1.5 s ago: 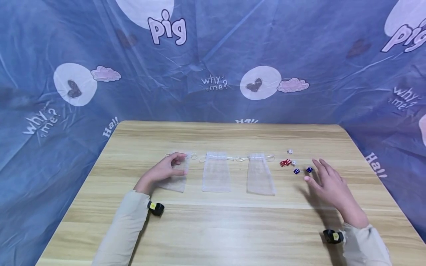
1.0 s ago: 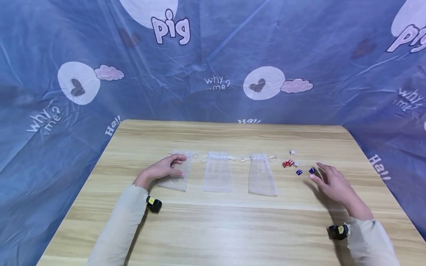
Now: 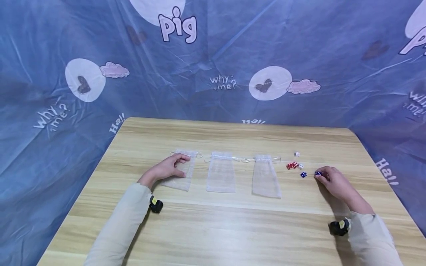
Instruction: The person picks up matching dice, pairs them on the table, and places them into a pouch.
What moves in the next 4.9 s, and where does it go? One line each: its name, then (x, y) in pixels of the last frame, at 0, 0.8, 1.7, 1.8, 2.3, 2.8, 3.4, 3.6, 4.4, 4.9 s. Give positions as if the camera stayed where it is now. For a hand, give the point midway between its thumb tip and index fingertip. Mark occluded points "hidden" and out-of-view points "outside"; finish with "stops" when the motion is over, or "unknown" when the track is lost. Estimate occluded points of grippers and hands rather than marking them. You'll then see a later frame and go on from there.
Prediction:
blue die: (317, 174) (286, 174) (238, 205) (237, 207) stops
right hand: (324, 176) (291, 176) (241, 210) (239, 211) (238, 214) (248, 204) (281, 182) (292, 177) (310, 176) (309, 176)

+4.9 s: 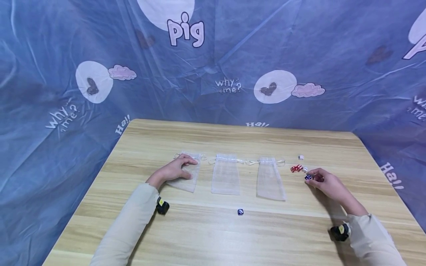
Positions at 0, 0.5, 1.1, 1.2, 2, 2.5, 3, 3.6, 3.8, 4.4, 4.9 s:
blue die: (308, 177) (309, 178) (298, 179) (294, 179) (264, 198) (251, 212) stops
left hand: (198, 171) (198, 171) (198, 171) (198, 171) (198, 171) (198, 171) (198, 171) (198, 171) (198, 171) (199, 170) (192, 163)
right hand: (313, 179) (314, 180) (304, 181) (300, 182) (270, 202) (255, 216) (254, 217) (253, 216) (254, 216) (255, 206) (239, 186)

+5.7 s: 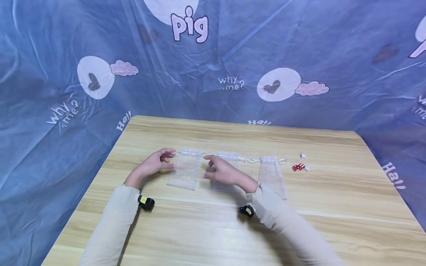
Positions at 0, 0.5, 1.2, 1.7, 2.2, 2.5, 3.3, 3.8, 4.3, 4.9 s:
right hand: (207, 167) (202, 166) (200, 166) (197, 168) (200, 164) (199, 159) (201, 159) (204, 157) (205, 160) (205, 161)

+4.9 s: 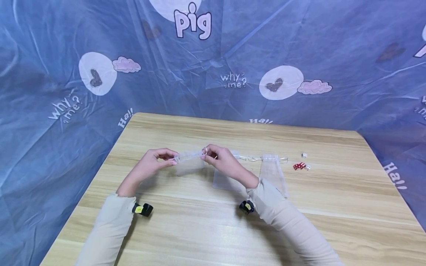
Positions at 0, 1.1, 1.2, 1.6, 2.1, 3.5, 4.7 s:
left hand: (180, 160) (183, 162) (183, 162) (185, 162) (188, 162) (195, 163) (196, 164)
right hand: (206, 159) (203, 155) (203, 155) (202, 156) (202, 156) (205, 156) (198, 165)

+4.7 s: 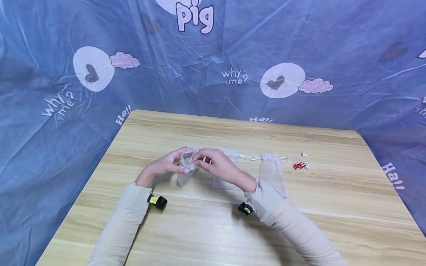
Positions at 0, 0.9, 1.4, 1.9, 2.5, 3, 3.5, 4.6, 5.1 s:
blue die: (252, 209) (252, 209) (252, 209) (252, 209) (252, 209) (252, 209) (255, 191) (200, 160) (187, 157)
right hand: (198, 164) (206, 169) (232, 182) (248, 200) (254, 211) (254, 213) (259, 195) (201, 161) (189, 159)

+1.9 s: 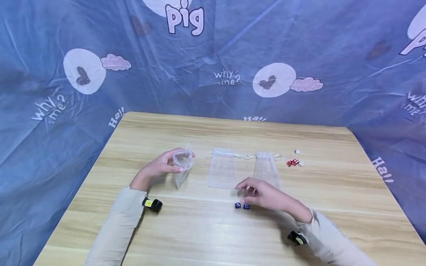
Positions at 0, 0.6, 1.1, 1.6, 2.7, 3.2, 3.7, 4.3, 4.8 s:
blue die: (246, 206) (246, 206) (246, 207) (249, 190) (193, 160) (181, 158) (179, 173) stops
right hand: (243, 198) (248, 209) (249, 211) (253, 193) (195, 161) (183, 160) (188, 162) (221, 181) (238, 200)

